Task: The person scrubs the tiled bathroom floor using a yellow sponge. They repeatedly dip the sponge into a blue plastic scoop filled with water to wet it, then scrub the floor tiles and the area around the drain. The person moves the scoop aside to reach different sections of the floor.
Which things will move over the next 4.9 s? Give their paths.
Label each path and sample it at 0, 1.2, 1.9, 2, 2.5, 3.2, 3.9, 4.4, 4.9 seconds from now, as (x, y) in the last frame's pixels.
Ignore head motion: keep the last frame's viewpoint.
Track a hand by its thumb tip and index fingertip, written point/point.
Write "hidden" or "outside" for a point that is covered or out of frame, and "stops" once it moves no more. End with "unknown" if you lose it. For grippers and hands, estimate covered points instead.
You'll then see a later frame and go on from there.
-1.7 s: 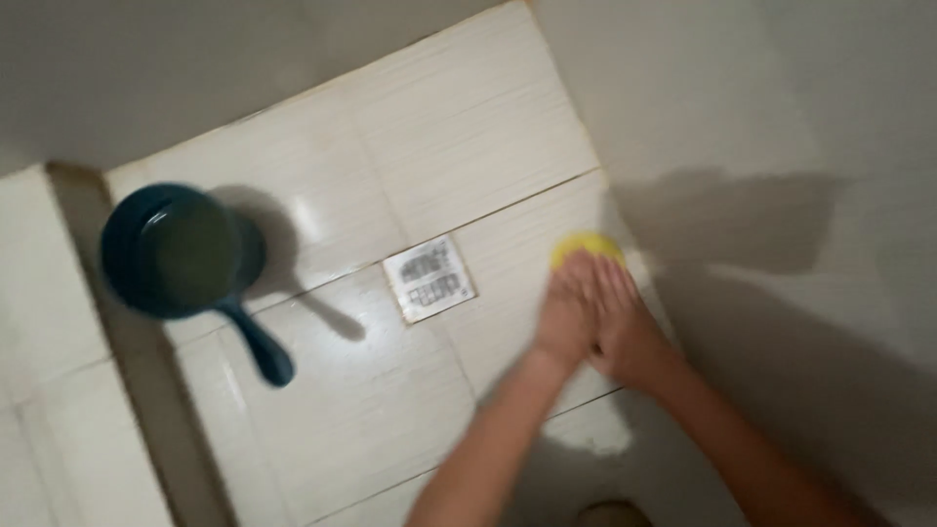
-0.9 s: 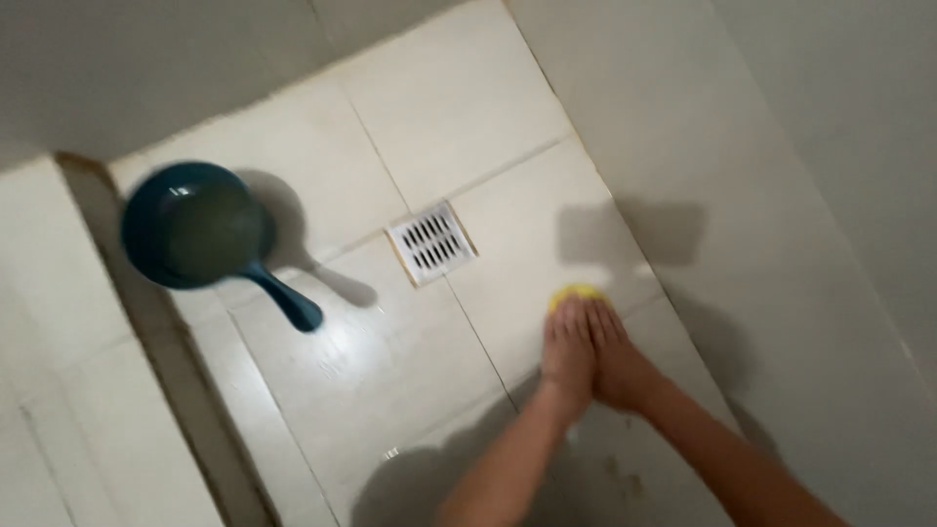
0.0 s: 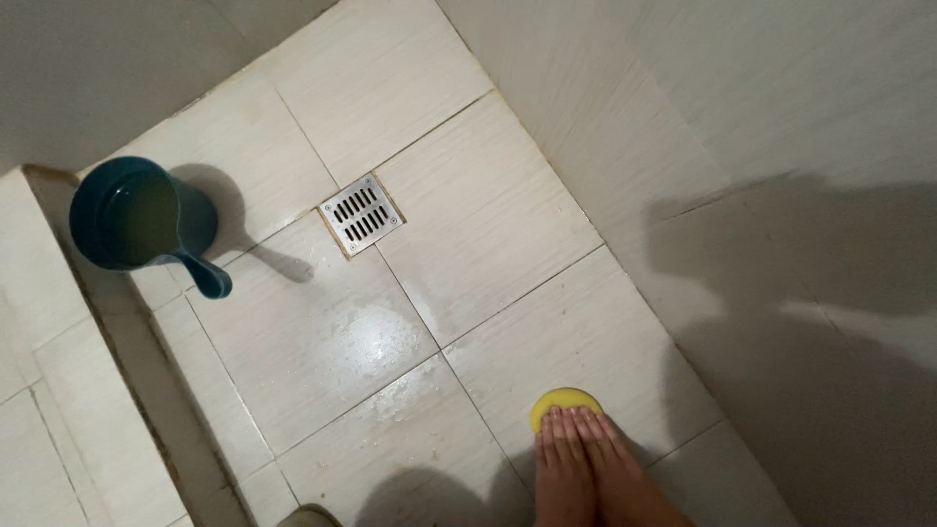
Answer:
round yellow sponge: (567, 414) (631, 434) (620, 374) (596, 398) (571, 253) (516, 412) (439, 309) (476, 506) (402, 381)
left hand: (586, 448)/(571, 412) (642, 465)/(640, 435) (629, 422)/(625, 380) (608, 440)/(604, 397) (576, 281)/(573, 248) (535, 439)/(518, 411) (461, 353)/(442, 311) outside/(474, 506) (434, 445)/(410, 386)
right hand: (575, 471)/(567, 421) (628, 478)/(630, 444) (612, 436)/(626, 389) (593, 449)/(604, 406) (570, 315)/(571, 261) (531, 460)/(519, 419) (454, 380)/(430, 323) outside/(477, 520) (429, 458)/(408, 395)

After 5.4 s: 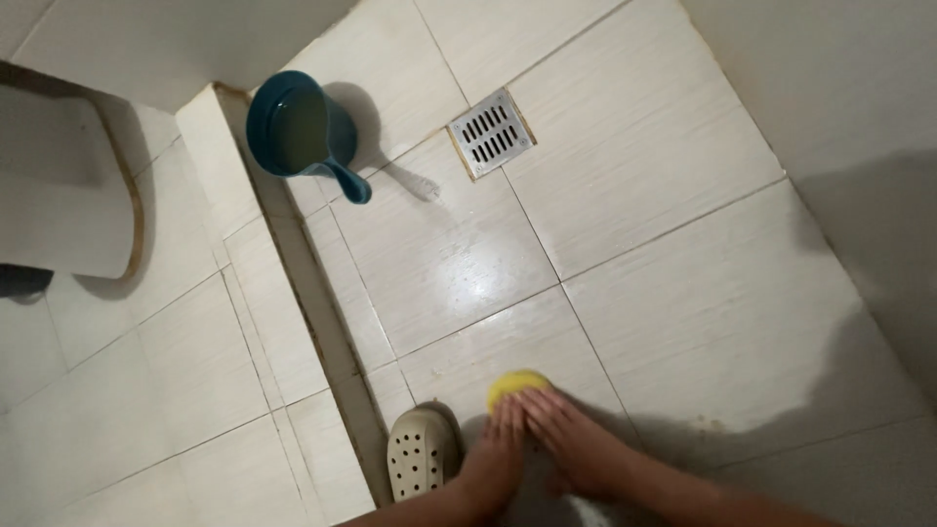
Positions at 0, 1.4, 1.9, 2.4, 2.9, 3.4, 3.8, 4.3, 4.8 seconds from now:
round yellow sponge: (520, 394) (460, 373) (432, 268) (501, 370) (522, 272) (535, 352) (530, 374) (480, 325) (425, 242)
left hand: (514, 446)/(518, 398) (460, 443)/(466, 381) (438, 340)/(429, 278) (479, 432)/(504, 381) (510, 334)/(522, 287) (517, 405)/(532, 369) (522, 378)/(532, 340) (496, 297)/(480, 267) (459, 210)/(451, 201)
right hand: (544, 475)/(517, 404) (456, 423)/(446, 386) (435, 329)/(431, 276) (494, 411)/(494, 398) (518, 307)/(516, 276) (532, 397)/(530, 357) (536, 395)/(533, 391) (510, 312)/(522, 290) (448, 247)/(456, 221)

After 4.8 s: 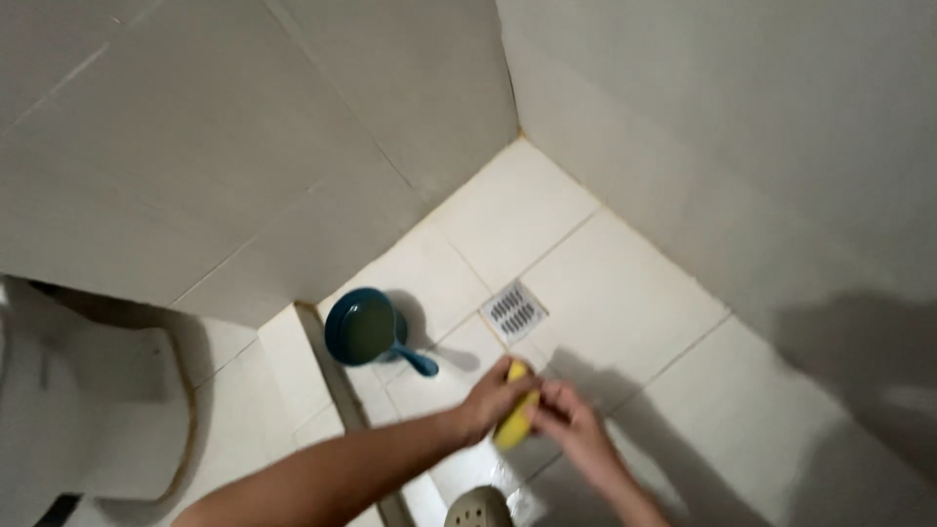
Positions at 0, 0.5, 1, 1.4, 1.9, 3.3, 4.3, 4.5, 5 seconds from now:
round yellow sponge: (515, 407) (504, 393) (405, 358) (444, 359) (593, 368) (671, 428) (677, 420) (679, 418) outside
blue plastic water scoop: (365, 328) (365, 328) (364, 332) (434, 321) (626, 376) (666, 420) stops
left hand: (540, 378)/(531, 373) (491, 349)/(496, 356) (389, 333)/(396, 337) (431, 327)/(439, 334) (597, 325)/(597, 340) (710, 401)/(722, 407) (689, 359)/(685, 388) (715, 407)/(700, 380) outside
right hand: (533, 408)/(533, 387) (514, 375)/(524, 359) (413, 340)/(407, 357) (477, 364)/(464, 388) (654, 457)/(637, 456) (645, 424)/(651, 411) (635, 416)/(646, 402) (638, 434)/(672, 393) outside

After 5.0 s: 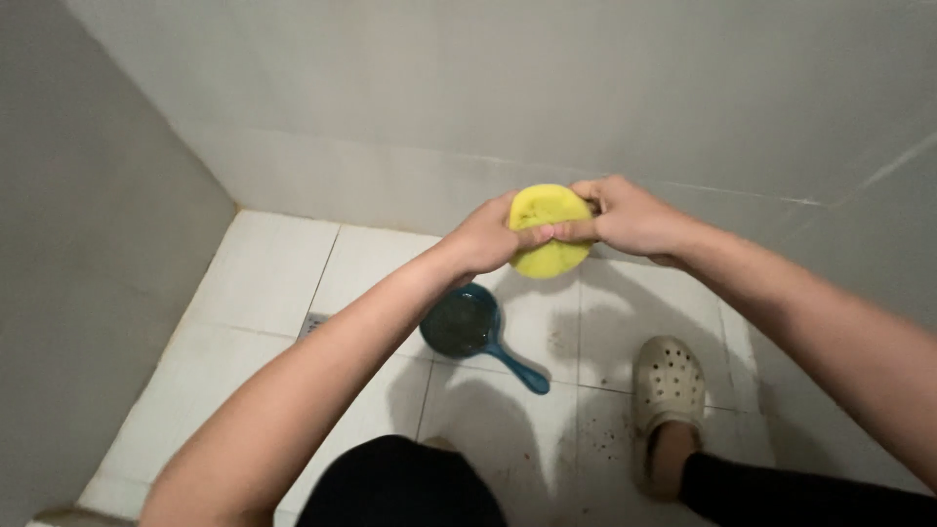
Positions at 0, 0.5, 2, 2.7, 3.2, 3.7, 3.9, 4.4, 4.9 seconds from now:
round yellow sponge: (549, 230) (656, 259) (650, 270) (669, 323) (596, 314) (564, 335) (565, 334) (553, 329) (548, 339)
blue plastic water scoop: (461, 321) (461, 321) (461, 321) (461, 321) (461, 321) (470, 323) (462, 315) (444, 293) (442, 294)
left hand: (561, 228)/(548, 218) (664, 262)/(642, 257) (656, 256)/(648, 266) (666, 307)/(655, 308) (565, 381)/(551, 429) (528, 363)/(518, 377) (499, 372)/(483, 378) (449, 354)/(429, 354) (456, 330)/(456, 303)
right hand: (543, 239)/(556, 230) (661, 264)/(660, 254) (661, 262)/(656, 266) (677, 311)/(686, 308) (604, 308)/(609, 304) (574, 327)/(575, 323) (571, 325)/(572, 322) (558, 321)/(560, 321) (554, 332)/(553, 331)

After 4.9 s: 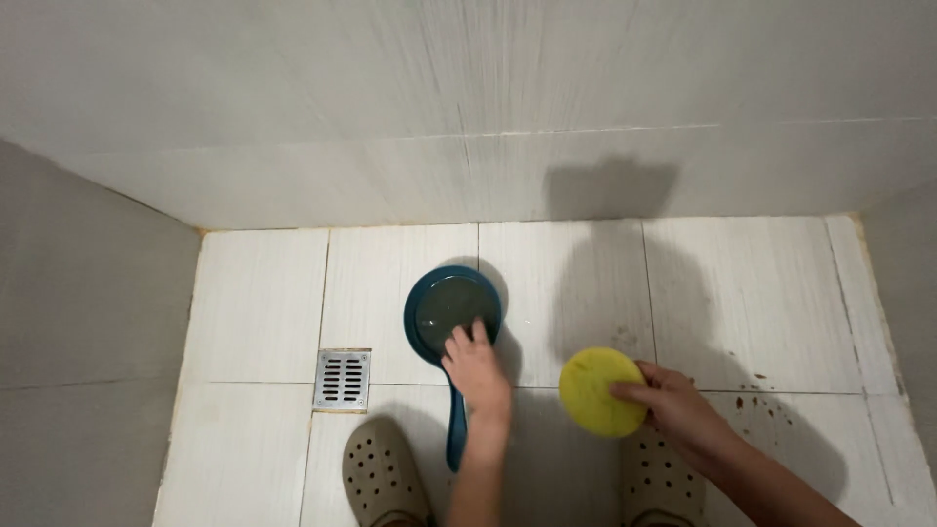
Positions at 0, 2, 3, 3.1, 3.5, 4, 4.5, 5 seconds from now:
round yellow sponge: (603, 391) (528, 277) (525, 361) (533, 333) (555, 243) (561, 368) (578, 253) (610, 334)
blue plastic water scoop: (452, 315) (395, 298) stops
left hand: (478, 354)/(472, 321) (515, 297)/(524, 267) (539, 405)/(531, 354) (548, 379)/(538, 327) (554, 277)/(558, 240) (580, 423)/(567, 370) (577, 289)/(578, 247) (625, 393)/(613, 340)
right hand: (612, 387)/(607, 371) (492, 339)/(497, 283) (505, 431)/(504, 358) (512, 389)/(512, 332) (525, 297)/(531, 240) (548, 452)/(542, 373) (567, 314)/(557, 254) (603, 421)/(596, 350)

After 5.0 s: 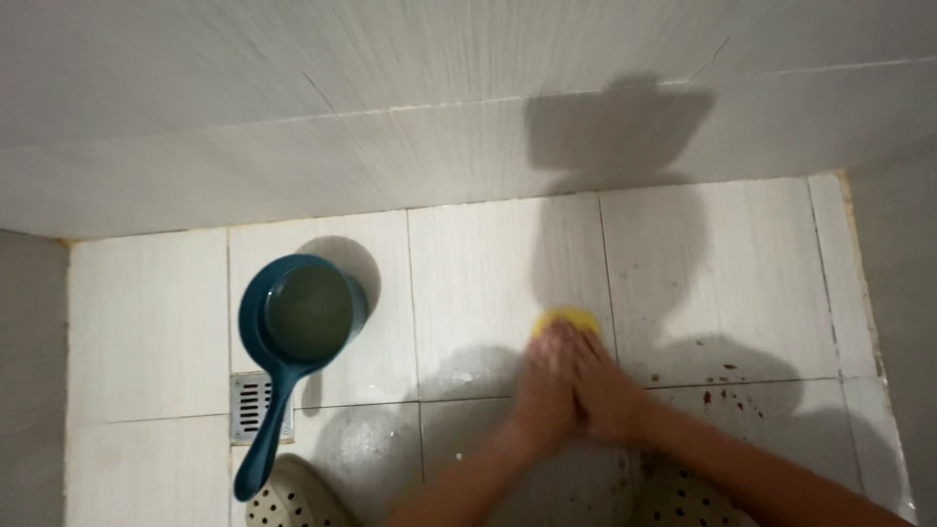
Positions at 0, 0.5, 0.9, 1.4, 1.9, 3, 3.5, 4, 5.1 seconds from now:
round yellow sponge: (567, 331) (597, 283) (593, 219) (641, 357) (664, 226) (647, 349) (675, 284) (686, 258) (742, 287)
left hand: (586, 396)/(572, 337) (603, 317)/(601, 275) (597, 251)/(601, 215) (654, 402)/(650, 352) (657, 251)/(662, 221) (627, 400)/(646, 345) (649, 330)/(683, 280) (657, 292)/(682, 259) (714, 307)/(741, 281)
right hand: (560, 437)/(551, 353) (576, 361)/(567, 287) (588, 294)/(576, 228) (647, 447)/(623, 368) (643, 298)/(628, 227) (595, 408)/(632, 347) (635, 337)/(660, 274) (632, 313)/(663, 260) (691, 332)/(727, 282)

